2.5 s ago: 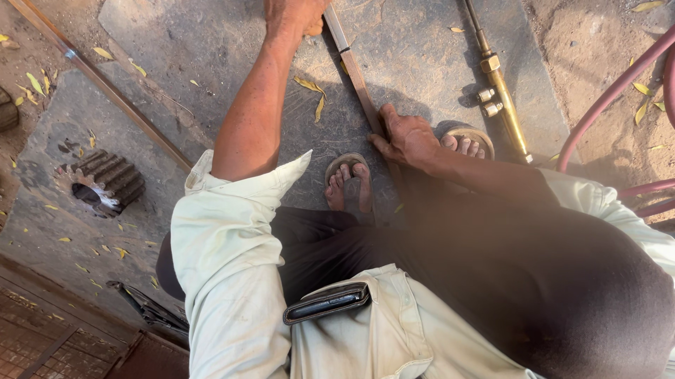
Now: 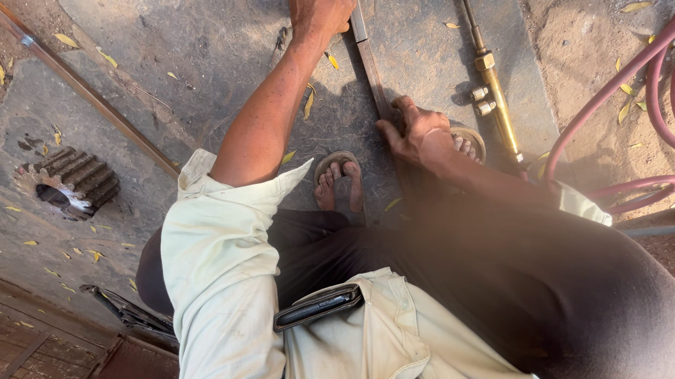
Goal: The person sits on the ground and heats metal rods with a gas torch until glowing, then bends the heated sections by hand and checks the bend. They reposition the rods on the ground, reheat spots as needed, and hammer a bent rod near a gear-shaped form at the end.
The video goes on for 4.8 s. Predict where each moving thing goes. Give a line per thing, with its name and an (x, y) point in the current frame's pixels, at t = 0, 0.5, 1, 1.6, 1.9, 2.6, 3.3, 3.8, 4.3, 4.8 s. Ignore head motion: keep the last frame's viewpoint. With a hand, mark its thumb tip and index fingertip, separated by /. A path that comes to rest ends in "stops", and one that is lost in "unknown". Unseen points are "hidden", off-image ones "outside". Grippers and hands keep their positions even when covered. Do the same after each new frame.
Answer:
rusty brown square metal rod: (390, 128) (384, 124) (384, 126) (381, 131) (381, 131) (378, 126) (373, 110) (377, 105) (393, 126) (387, 105)
grey square metal rod: (355, 13) (356, 14) (356, 16) (345, 15) (344, 14) (339, 13) outside outside (360, 7) outside
right hand: (383, 126)/(399, 101) (378, 123)/(383, 85) (373, 124)/(383, 77) (371, 129)/(377, 85) (369, 129)/(374, 85) (365, 123)/(370, 80) (358, 101)/(362, 51) (364, 101)/(370, 50) (382, 127)/(393, 83) (376, 113)/(391, 68)

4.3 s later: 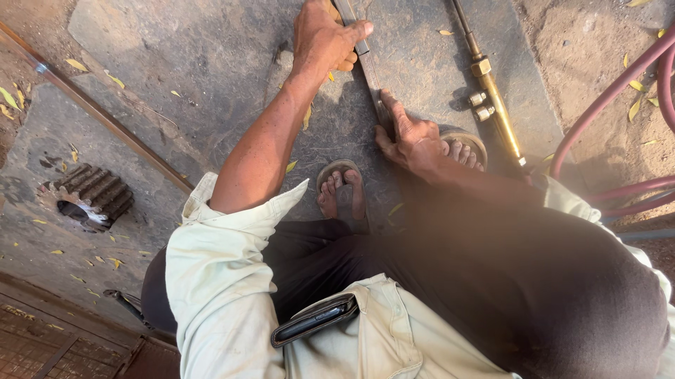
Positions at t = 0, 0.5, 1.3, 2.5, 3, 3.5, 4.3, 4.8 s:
rusty brown square metal rod: (388, 132) (381, 111) (373, 142) (345, 11) stops
grey square metal rod: (349, 19) outside hidden (257, 93) (383, 77) (487, 14) (390, 158) (403, 143)
left hand: (365, 24)/(351, 23) outside (144, 267)/(139, 259) (342, 193)/(317, 189) (407, 206)/(385, 187) (373, 132)/(372, 96) (371, 132)/(373, 106) (385, 90)/(358, 85)
right hand: (378, 133)/(385, 90) (371, 120)/(383, 75) (386, 123)/(401, 102) (396, 22)/outside (384, 107)/(388, 82) (480, 30)/(472, 16) (391, 190)/(400, 177) (410, 166)/(417, 167)

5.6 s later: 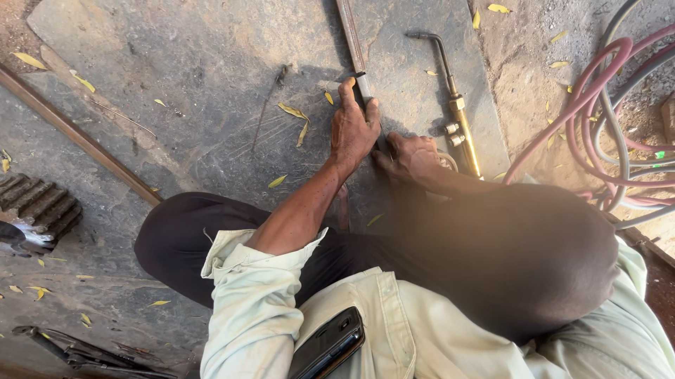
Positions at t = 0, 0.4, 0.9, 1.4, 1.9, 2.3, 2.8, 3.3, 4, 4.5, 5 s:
rusty brown square metal rod: (350, 34) (350, 34) (350, 34) (350, 34) (349, 34) (344, 32) (322, 54) (325, 60) stops
grey square metal rod: (381, 142) (380, 142) (379, 141) (380, 140) (380, 137) (381, 136) (367, 147) stops
left hand: (375, 102)/(351, 78) (374, 103)/(348, 78) (371, 102)/(346, 74) (368, 103)/(343, 76) (350, 3)/(326, 12) (342, 10)/(321, 15) (318, 32)/(294, 31) (325, 35)/(305, 49) (330, 37)/(311, 54) stops
right hand: (376, 156)/(393, 144) (374, 157)/(388, 143) (373, 157)/(386, 145) (369, 151)/(387, 135) (357, 142)/(380, 125) (360, 136)/(374, 127) (351, 148)/(355, 121) (353, 147)/(355, 120) (351, 146)/(355, 110) stops

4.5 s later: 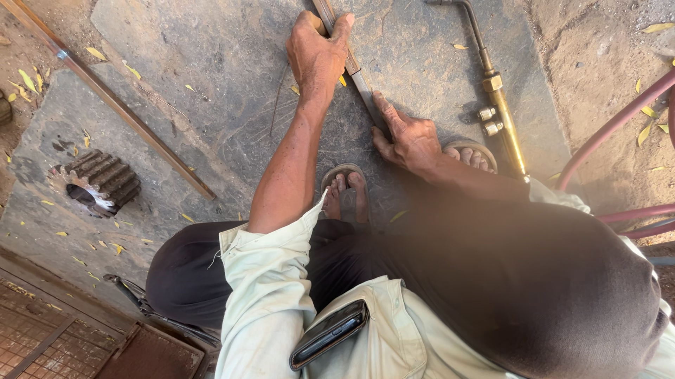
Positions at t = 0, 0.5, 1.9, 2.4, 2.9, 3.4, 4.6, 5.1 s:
brass gas torch: (498, 102) (498, 102) (515, 93) (537, 104) (416, 94) (401, 101) (406, 91) (406, 94)
thin filler wire: (276, 103) (276, 103) (276, 103) (289, 95) (298, 70) (239, 196) (226, 150) (272, 112)
right hand: (375, 133)/(377, 91) (374, 132)/(377, 91) (505, 123)/(539, 81) (531, 122)/(531, 113) (420, 115)/(432, 105) (398, 110)/(416, 113) (409, 106)/(428, 110) (410, 110)/(421, 113)

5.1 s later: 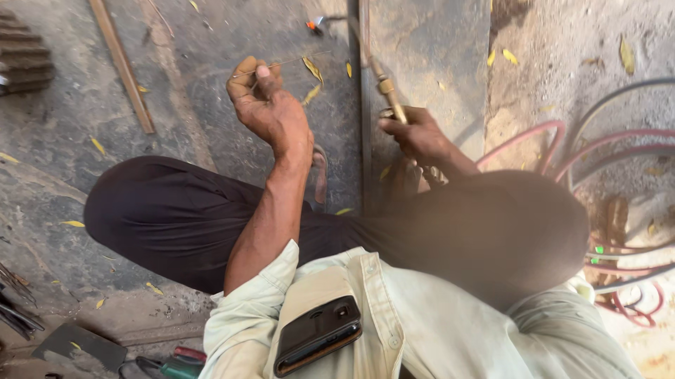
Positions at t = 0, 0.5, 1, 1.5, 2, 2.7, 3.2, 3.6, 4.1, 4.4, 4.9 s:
brass gas torch: (393, 102) (421, 155) (417, 157) stops
thin filler wire: (276, 65) (331, 85) (323, 88) stops
left hand: (266, 71)/(258, 63) (310, 95)/(302, 89) stops
right hand: (384, 120)/(388, 129) (412, 170)/(407, 171) (407, 171)/(402, 169) (406, 169)/(400, 168) (405, 171)/(400, 180) (408, 160)/(402, 165) (407, 161)/(401, 166) (406, 161)/(400, 166) (402, 172)/(398, 189) (402, 169)/(399, 184) (401, 170)/(398, 182)

